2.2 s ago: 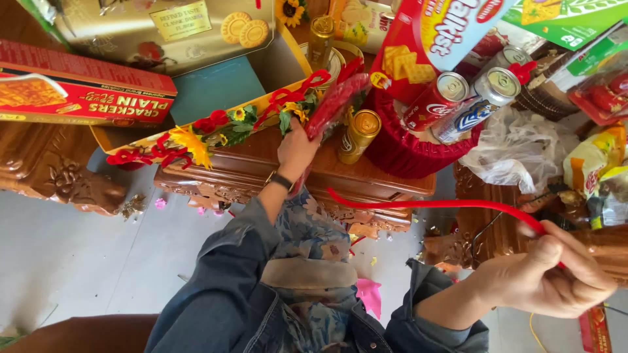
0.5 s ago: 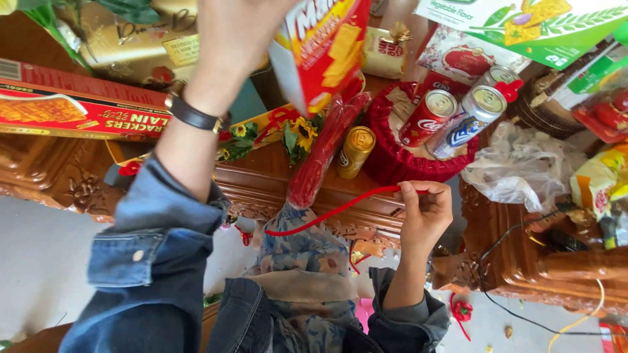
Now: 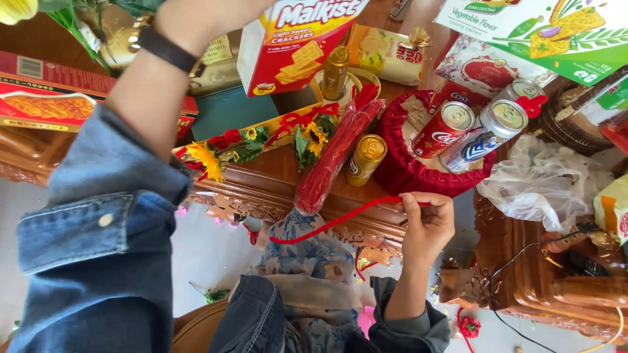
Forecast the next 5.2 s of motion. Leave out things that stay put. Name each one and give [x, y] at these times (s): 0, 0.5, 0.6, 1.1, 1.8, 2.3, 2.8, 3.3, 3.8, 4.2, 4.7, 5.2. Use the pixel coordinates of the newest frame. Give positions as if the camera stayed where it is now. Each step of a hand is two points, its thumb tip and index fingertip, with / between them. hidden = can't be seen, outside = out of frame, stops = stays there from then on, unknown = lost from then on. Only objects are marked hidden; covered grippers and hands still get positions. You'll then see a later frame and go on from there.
red pipe cleaner: [348, 215] [335, 216] [338, 218] [328, 222] [306, 208] [308, 220] [310, 222] [307, 224] [307, 221] [308, 219] [300, 236] [301, 229]
Malkist crackers box: hidden hidden [215, 64] [202, 63] [196, 111] stops
right hand: [408, 193]/[417, 199] [389, 192]/[397, 195] [389, 193]/[397, 196] [381, 196]/[389, 200] [319, 197]/[329, 197] [312, 217]/[310, 213] [316, 220]/[315, 219] [314, 219]/[314, 219] [320, 218]/[320, 215] [322, 217]/[320, 213] [306, 225]/[308, 221] [303, 227]/[305, 218]

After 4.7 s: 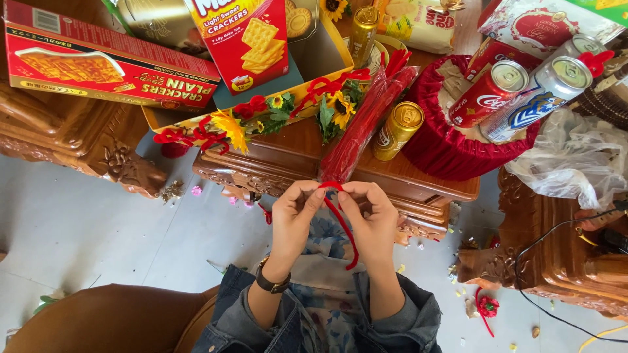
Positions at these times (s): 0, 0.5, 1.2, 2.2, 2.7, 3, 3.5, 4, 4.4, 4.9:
red pipe cleaner: [334, 204] [333, 196] [326, 190] [335, 197] [335, 198] [333, 203] [334, 207] [331, 229] [330, 233] [343, 245]
left hand: [322, 189]/[326, 189] [323, 191]/[330, 191] [316, 186]/[311, 175] [330, 196]/[331, 196] [333, 200]/[333, 201] [331, 203]/[329, 208] [329, 200]/[332, 205] [328, 206]/[332, 207] [332, 213]/[336, 210] [340, 222]/[347, 222]
right hand: [340, 192]/[342, 188] [337, 194]/[338, 185] [328, 193]/[330, 193] [339, 193]/[336, 190] [340, 195]/[335, 195] [334, 198]/[335, 203] [335, 197]/[325, 196] [332, 208]/[327, 199] [337, 216]/[326, 205] [348, 223]/[340, 209]

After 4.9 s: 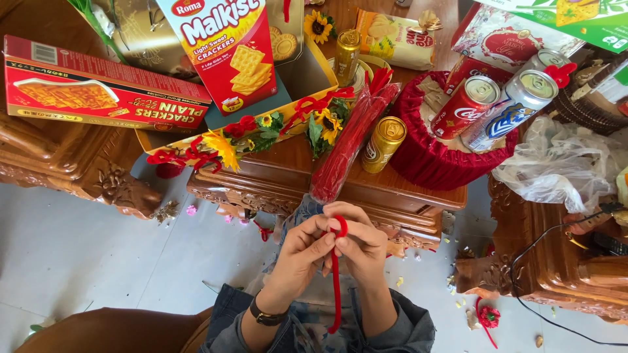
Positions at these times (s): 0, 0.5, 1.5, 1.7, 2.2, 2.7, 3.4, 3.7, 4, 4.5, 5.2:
red pipe cleaner: [335, 258] [338, 247] [323, 208] [324, 212] [325, 221] [323, 225] [334, 229] [334, 228] [328, 227] [337, 222] [340, 215]
left hand: [331, 235]/[338, 235] [331, 233]/[333, 232] [302, 212]/[308, 220] [319, 220]/[321, 230] [308, 225]/[318, 234] [320, 228]/[329, 231] [328, 240]/[334, 237] [330, 238]/[335, 232] [319, 234]/[326, 232] [323, 227]/[326, 228] [325, 226]/[327, 223]
right hand: [338, 236]/[330, 223] [343, 229]/[337, 227] [353, 208]/[348, 205] [327, 220]/[313, 208] [343, 217]/[328, 212] [335, 221]/[325, 219] [348, 223]/[342, 216] [343, 225]/[344, 222] [336, 228]/[340, 227] [348, 224]/[351, 221] [358, 221]/[361, 220]

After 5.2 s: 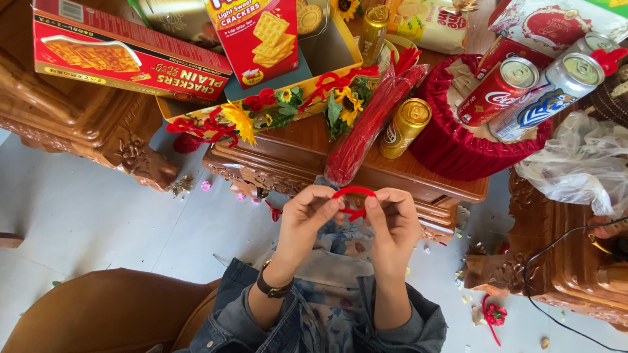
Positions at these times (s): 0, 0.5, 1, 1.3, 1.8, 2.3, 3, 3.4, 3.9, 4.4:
red pipe cleaner: [354, 191] [356, 187] [361, 187] [357, 178] [345, 188] [342, 188] [343, 188] [343, 187] [345, 188] [340, 181]
left hand: [338, 200]/[341, 199] [339, 201]/[340, 195] [346, 196]/[348, 196] [333, 180]/[335, 188] [334, 185]/[337, 196] [336, 182]/[341, 191] [333, 187]/[339, 192] [329, 187]/[336, 190] [332, 186]/[337, 192] [326, 181]/[333, 186]
right hand: [372, 198]/[376, 197] [373, 196]/[375, 196] [385, 181]/[383, 179] [384, 187]/[384, 184] [356, 185]/[351, 183] [354, 187]/[351, 186] [352, 191]/[352, 187] [360, 191]/[356, 190] [360, 189]/[359, 188] [356, 190]/[350, 185]

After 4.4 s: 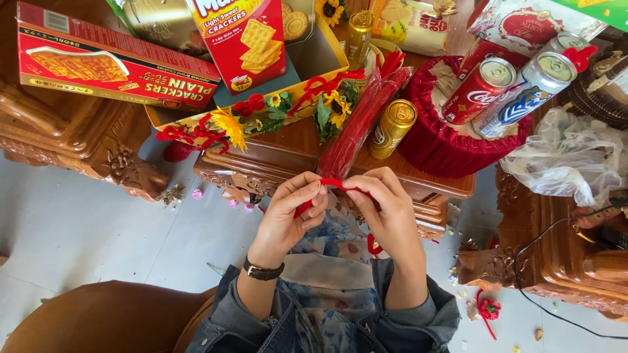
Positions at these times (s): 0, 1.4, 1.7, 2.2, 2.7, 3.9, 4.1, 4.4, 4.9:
red pipe cleaner: [333, 182] [320, 189] [324, 188] [323, 201] [321, 203] [314, 195] [315, 195] [317, 186] [317, 180]
left hand: [319, 183]/[326, 187] [321, 192]/[326, 185] [321, 188]/[324, 188] [324, 202]/[329, 207] [321, 205]/[325, 209] [314, 187]/[319, 187] [315, 187]/[318, 191] [311, 181]/[314, 188] [315, 178]/[318, 185]
right hand: [349, 190]/[342, 186] [334, 183]/[330, 191] [329, 182]/[325, 185] [326, 196]/[324, 199] [326, 194]/[322, 195] [324, 183]/[320, 183] [324, 182]/[321, 182] [324, 177]/[323, 179] [327, 177]/[325, 177]

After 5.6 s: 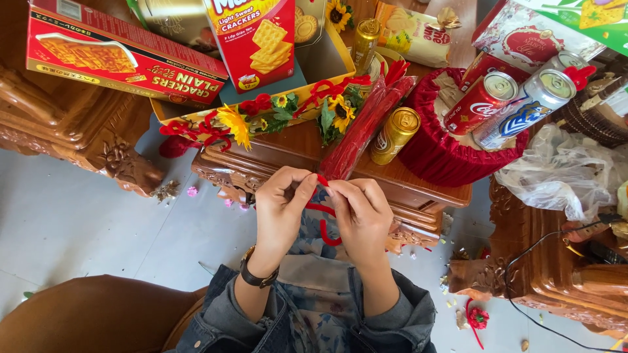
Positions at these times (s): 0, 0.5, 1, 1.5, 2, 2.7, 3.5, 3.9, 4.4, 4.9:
red pipe cleaner: [323, 182] [336, 170] [347, 203] [334, 207] [332, 209] [331, 209] [332, 207] [330, 197] stops
left hand: [311, 171]/[319, 182] [320, 182]/[319, 167] [331, 187]/[333, 185] [319, 181]/[326, 192] [317, 193]/[320, 194] [320, 205]/[320, 199] [314, 198]/[319, 203] [320, 194]/[325, 194] [311, 186]/[321, 189] [321, 187]/[326, 182]
right hand: [333, 184]/[328, 183] [346, 178]/[347, 179] [335, 190]/[340, 176] [338, 189]/[343, 176] [339, 186]/[344, 174] [344, 184]/[349, 174] [351, 179]/[357, 175] [353, 177]/[360, 164] [354, 183]/[361, 174] [354, 182]/[364, 172]

